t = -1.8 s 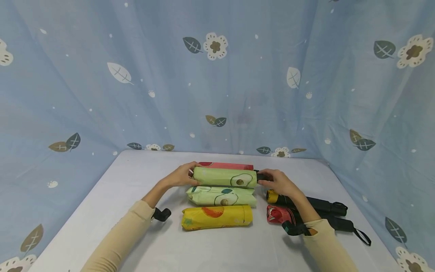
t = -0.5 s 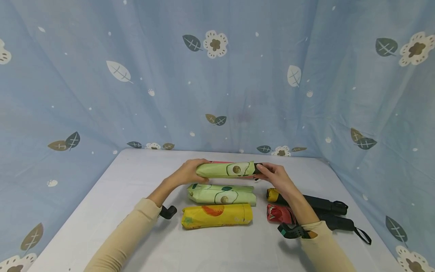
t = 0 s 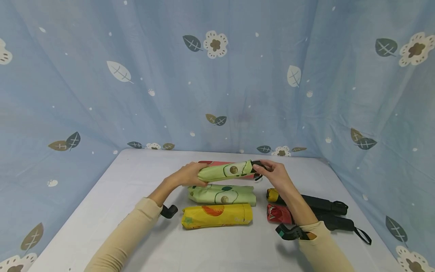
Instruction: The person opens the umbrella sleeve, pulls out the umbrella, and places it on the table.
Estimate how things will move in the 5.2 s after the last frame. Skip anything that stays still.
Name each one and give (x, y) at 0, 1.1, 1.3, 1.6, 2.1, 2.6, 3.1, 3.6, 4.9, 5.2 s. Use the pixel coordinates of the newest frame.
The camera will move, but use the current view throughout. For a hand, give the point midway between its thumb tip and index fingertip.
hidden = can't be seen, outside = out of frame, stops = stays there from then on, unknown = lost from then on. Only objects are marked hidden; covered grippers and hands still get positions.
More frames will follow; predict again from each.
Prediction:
green avocado-print umbrella sleeve: (225, 172) (220, 170) (220, 170) (222, 169) (221, 172) (218, 171) (216, 171) (217, 171) (222, 180) (222, 179)
black folded umbrella with yellow tip: (257, 165) (256, 167) (256, 166) (258, 166) (260, 167) (262, 166) (264, 166) (269, 166) (288, 173) (291, 177)
right hand: (256, 164) (265, 161) (266, 161) (267, 161) (274, 160) (283, 160) (291, 160) (299, 161) (327, 169) (330, 172)

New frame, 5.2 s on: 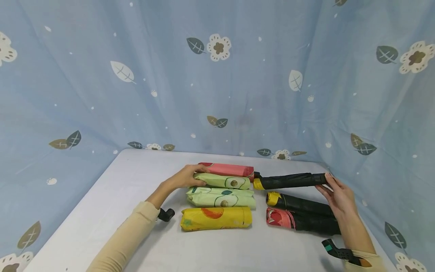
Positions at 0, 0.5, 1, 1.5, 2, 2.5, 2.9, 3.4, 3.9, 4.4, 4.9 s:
black folded umbrella with yellow tip: (292, 181) (296, 184) (297, 185) (300, 188) (300, 189) (294, 187) stops
left hand: (207, 181) (204, 179) (201, 177) (199, 176) (198, 175) (198, 174) (197, 170) (194, 165) (197, 165) (201, 167) (202, 169)
right hand: (330, 176) (333, 178) (333, 182) (330, 183) (325, 184) (323, 181) (306, 174) (284, 171) (270, 169) (264, 170) (260, 171)

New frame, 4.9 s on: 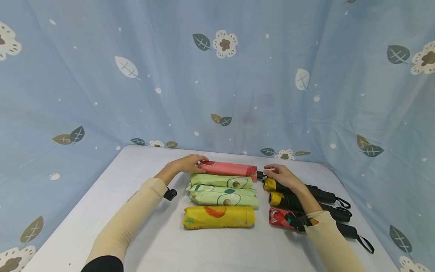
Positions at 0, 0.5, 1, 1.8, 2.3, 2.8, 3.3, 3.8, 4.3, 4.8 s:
pink watermelon-print umbrella sleeve: (228, 169) (229, 169) (230, 168) (230, 168) (229, 167) (229, 165) (232, 157) stops
black folded umbrella with yellow tip: (260, 175) (260, 176) (260, 176) (258, 174) (256, 173) (257, 171) (264, 157) (264, 155) stops
left hand: (206, 167) (207, 168) (209, 168) (209, 170) (208, 169) (210, 168) (214, 163) stops
right hand: (264, 171) (259, 170) (256, 169) (255, 168) (252, 168) (254, 167) (262, 156) stops

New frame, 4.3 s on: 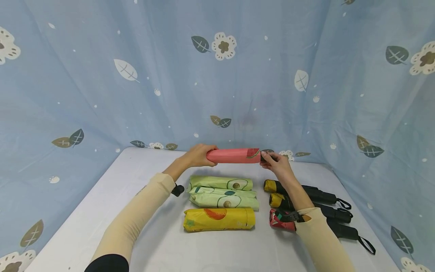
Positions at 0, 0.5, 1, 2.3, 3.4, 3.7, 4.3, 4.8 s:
pink watermelon-print umbrella sleeve: (233, 156) (234, 157) (234, 157) (230, 159) (226, 161) (224, 161) (224, 163) (223, 166)
black folded umbrella with yellow tip: (265, 156) (266, 156) (268, 155) (268, 156) (269, 158) (270, 158) (274, 161) (276, 163)
left hand: (216, 160) (215, 162) (214, 163) (209, 164) (205, 164) (205, 166) stops
right hand: (261, 155) (263, 155) (265, 154) (275, 152) (285, 153) (289, 154) (298, 157) (303, 159)

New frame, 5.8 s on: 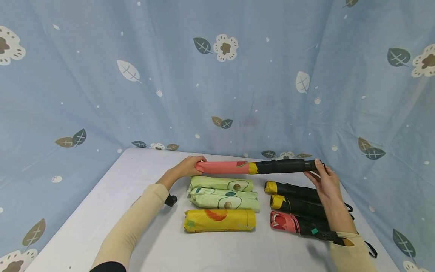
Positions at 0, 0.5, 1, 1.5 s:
black folded umbrella with yellow tip: (285, 166) (288, 170) (290, 173) (292, 175)
right hand: (319, 162) (322, 165) (323, 168) (324, 172)

